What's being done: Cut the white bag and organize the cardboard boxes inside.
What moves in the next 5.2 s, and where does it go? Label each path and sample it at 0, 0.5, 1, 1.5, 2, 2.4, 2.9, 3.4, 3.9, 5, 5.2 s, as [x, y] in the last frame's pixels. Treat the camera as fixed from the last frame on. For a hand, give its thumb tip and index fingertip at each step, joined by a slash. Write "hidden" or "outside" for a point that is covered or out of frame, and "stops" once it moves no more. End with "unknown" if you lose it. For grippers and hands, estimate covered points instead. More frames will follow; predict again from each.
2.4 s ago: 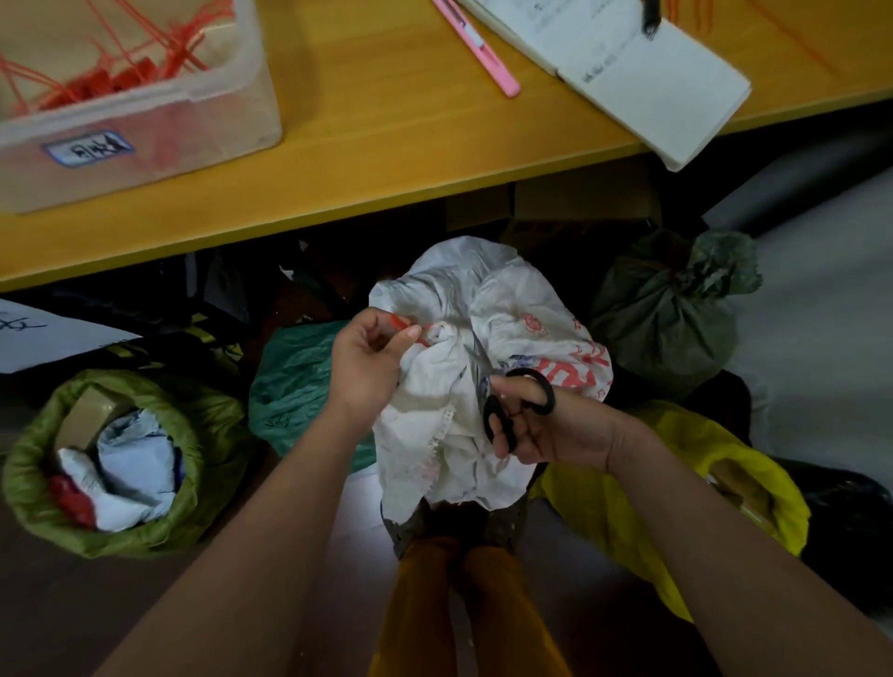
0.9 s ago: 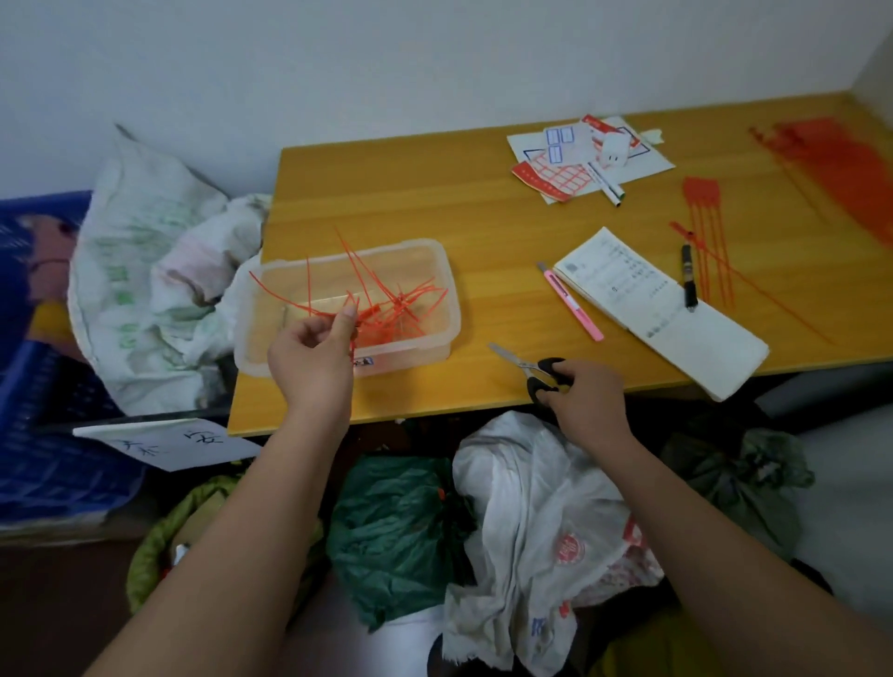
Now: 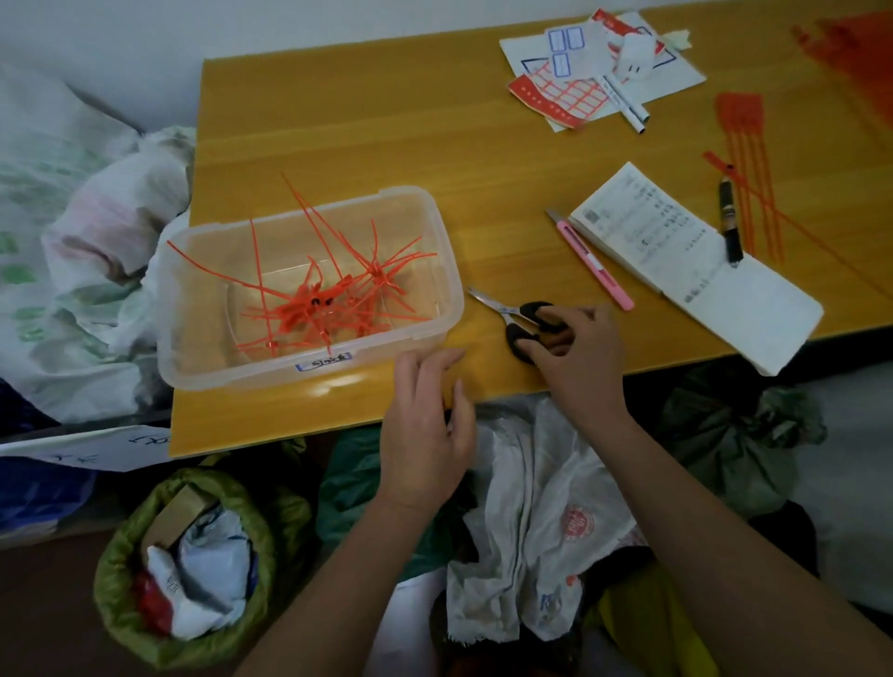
white woven sack: [533, 514] [533, 514] [549, 495] [557, 511] [600, 561] [651, 625] [685, 642] [677, 596] [720, 620] [706, 648] [719, 669]
left hand: [457, 378]/[458, 351] [511, 427]/[500, 396] [512, 559]/[506, 540] outside/[510, 586] outside/[554, 606] outside [604, 599]/[603, 621] [613, 461]/[595, 495] [841, 559]/[862, 471] [658, 502]/[668, 488] [838, 583]/[804, 482]
right hand: [519, 336]/[540, 304] [592, 430]/[611, 420] [545, 599]/[541, 595] [574, 598]/[588, 577] [683, 601]/[664, 565] [774, 602]/[755, 602] outside/[741, 575] [788, 647]/[790, 522] [838, 560]/[852, 447] [843, 510]/[843, 501] [838, 506]/[840, 500]

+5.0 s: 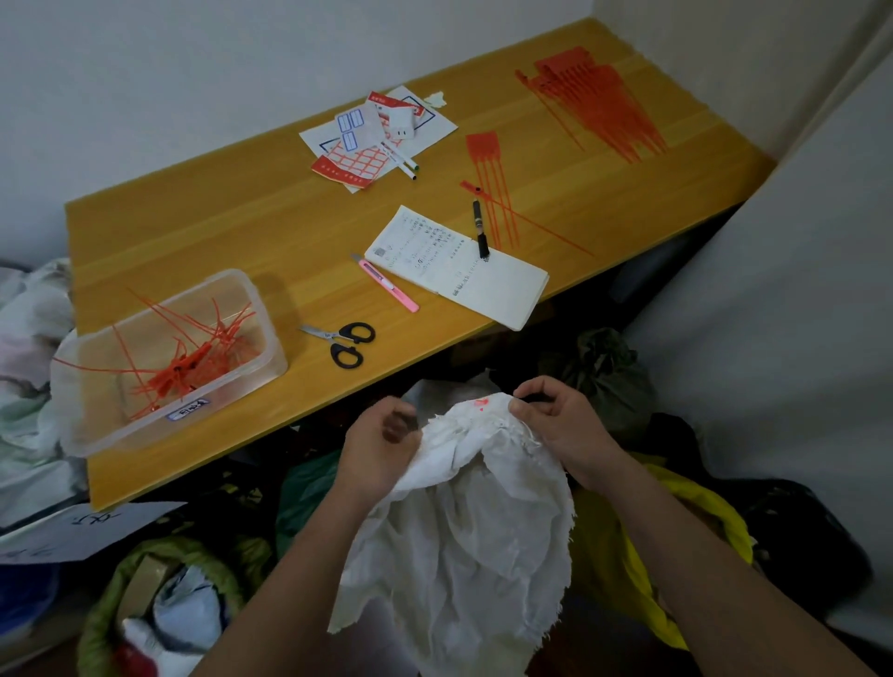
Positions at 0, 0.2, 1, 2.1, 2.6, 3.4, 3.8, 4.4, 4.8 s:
white woven sack: [467, 516] [464, 523] [479, 505] [481, 524] [484, 526] [493, 520] [506, 527] outside outside
left hand: [417, 434]/[419, 423] [487, 445]/[474, 394] [476, 390]/[456, 413] [502, 415]/[490, 436] [513, 421]/[500, 409] [507, 402]/[503, 410] [484, 398]/[464, 415] [465, 487]/[420, 524] [472, 537]/[431, 584]
right hand: [505, 403]/[508, 398] [505, 402]/[508, 398] [502, 432]/[516, 382] [509, 445]/[522, 404] [549, 427]/[548, 423] [543, 449]/[576, 378] [548, 434]/[555, 358] [560, 537]/[565, 427] [567, 574]/[558, 460]

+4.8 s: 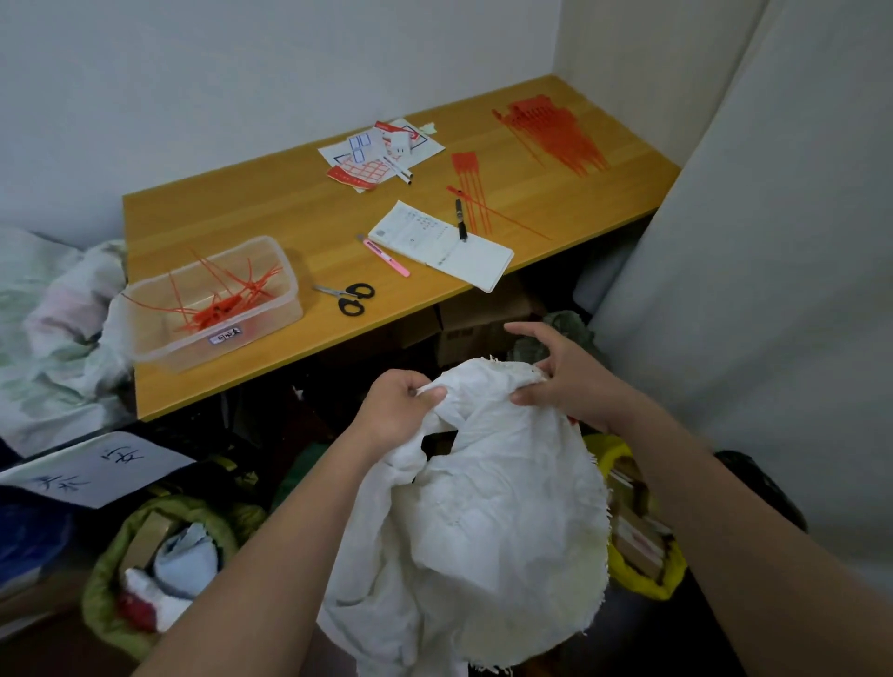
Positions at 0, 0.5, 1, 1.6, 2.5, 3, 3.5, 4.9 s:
white woven sack: [474, 510] [498, 500] [504, 503] [505, 441] [517, 409] [523, 492] [501, 481] [459, 442]
left hand: [443, 384]/[414, 403] [453, 402]/[454, 423] [452, 406]/[453, 424] [409, 368]/[406, 385] [406, 344]/[402, 366] [413, 423]/[413, 436] [435, 395]/[431, 362] [488, 375]/[487, 354]
right hand: [507, 399]/[502, 326] [500, 465]/[535, 388] [531, 410]/[522, 379] [516, 323]/[496, 292] [500, 266]/[471, 239] [522, 407]/[499, 381] [529, 376]/[518, 373] [550, 401]/[546, 414]

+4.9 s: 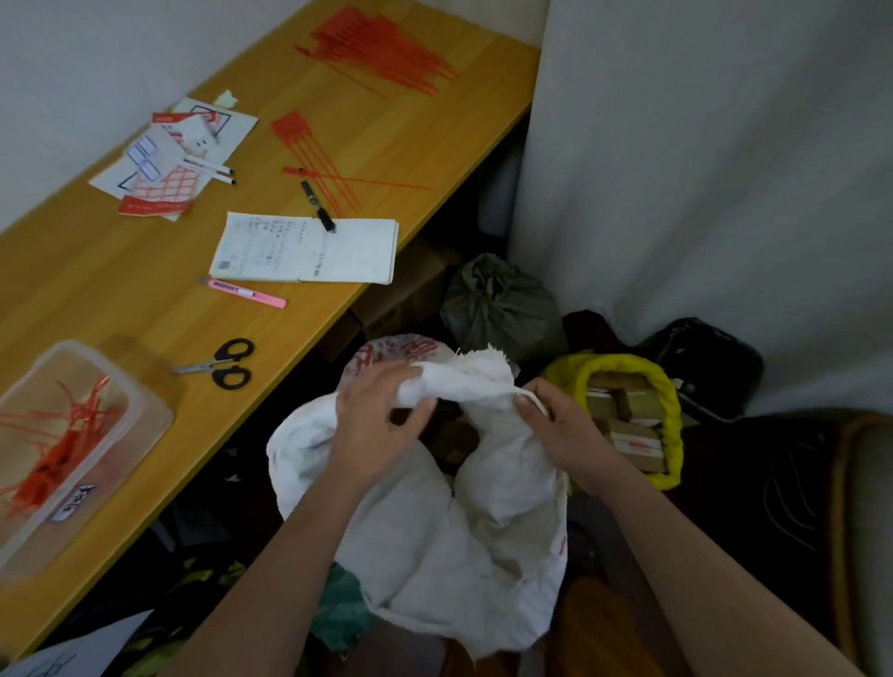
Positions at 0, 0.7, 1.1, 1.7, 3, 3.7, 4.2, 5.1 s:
white woven sack: [433, 496] [458, 491] [416, 480] [364, 483] [360, 454] [364, 445] [375, 440] [373, 425]
left hand: [431, 398]/[419, 372] [462, 371]/[459, 404] [437, 392]/[394, 380] [487, 518]/[438, 485] [454, 496]/[415, 480] [433, 469]/[437, 475] [422, 483]/[437, 481] [426, 477]/[419, 493]
right hand: [512, 395]/[515, 413] [501, 412]/[497, 412] [495, 399]/[476, 398] [466, 412]/[450, 401] [447, 429]/[460, 422] [450, 406]/[454, 421] [445, 468]/[425, 466] [440, 452]/[418, 443]

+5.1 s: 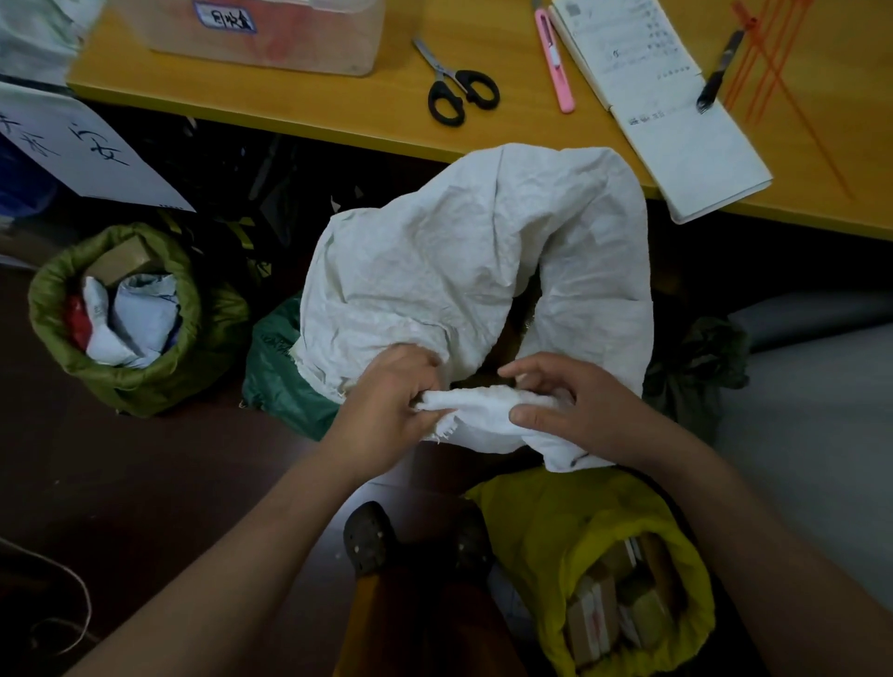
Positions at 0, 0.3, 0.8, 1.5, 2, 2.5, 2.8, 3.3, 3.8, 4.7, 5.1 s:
white woven sack: [486, 307] [494, 333] [500, 335] [491, 331] [484, 351] [489, 355] [503, 353] [498, 358] [503, 359] [480, 354] [504, 393]
left hand: [454, 411]/[433, 413] [423, 407]/[441, 410] [459, 442]/[483, 397] [426, 383]/[419, 365] [419, 397]/[429, 387] [456, 431]/[459, 393] [472, 424]/[454, 423] [451, 409]/[454, 400] [473, 399]/[467, 375] [531, 315]/[567, 279] [564, 315]/[554, 340]
right hand: [503, 416]/[493, 378] [496, 439]/[521, 426] [538, 418]/[540, 427] [514, 385]/[499, 349] [497, 414]/[518, 423] [503, 427]/[524, 418] [508, 400]/[543, 409] [506, 409]/[496, 361] [516, 428]/[546, 426] [513, 462]/[512, 439] [533, 459]/[529, 441]

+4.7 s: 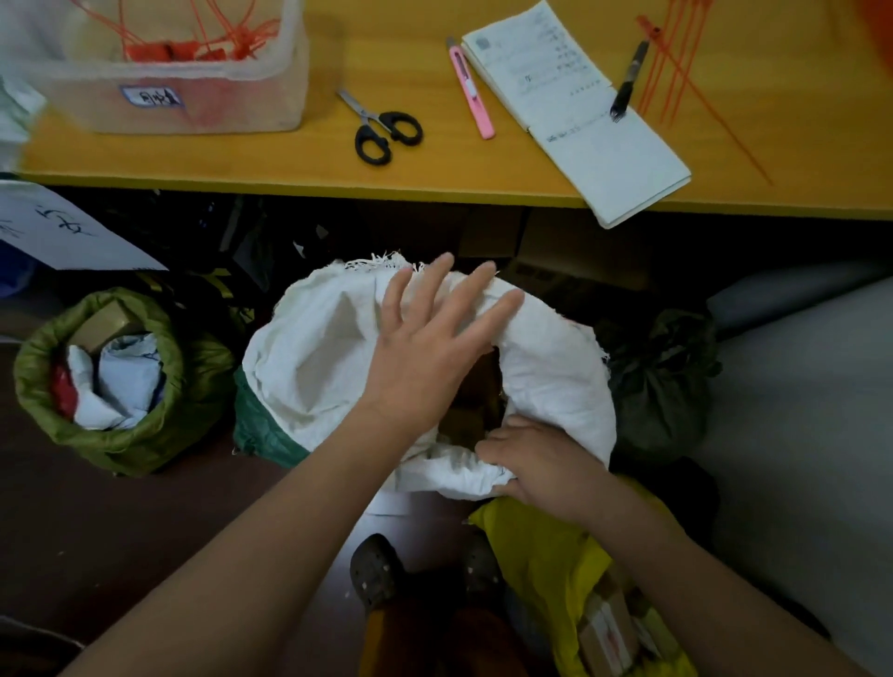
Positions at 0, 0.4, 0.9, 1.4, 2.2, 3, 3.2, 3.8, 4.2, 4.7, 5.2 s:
white woven sack: [433, 377] [462, 413] [481, 412] [478, 441] [469, 440] [460, 436] [459, 434] [446, 444] [449, 441] [451, 444] [453, 454]
left hand: [473, 334]/[499, 296] [507, 330]/[498, 355] [518, 309]/[505, 340] [517, 333]/[503, 358] [507, 346]/[510, 340] [454, 333]/[459, 338] [465, 331]/[468, 333] [457, 381]/[445, 337] [427, 349]/[437, 351] [454, 366]/[459, 348] [428, 401]/[423, 355]
right hand: [483, 479]/[480, 456] [502, 473]/[497, 456] [511, 431]/[524, 405] [562, 371]/[557, 384] [506, 377]/[521, 331] [551, 343]/[539, 363] [491, 359]/[507, 324] [510, 346]/[512, 374] [539, 340]/[531, 358] [485, 360]/[486, 361] [514, 356]/[507, 362]

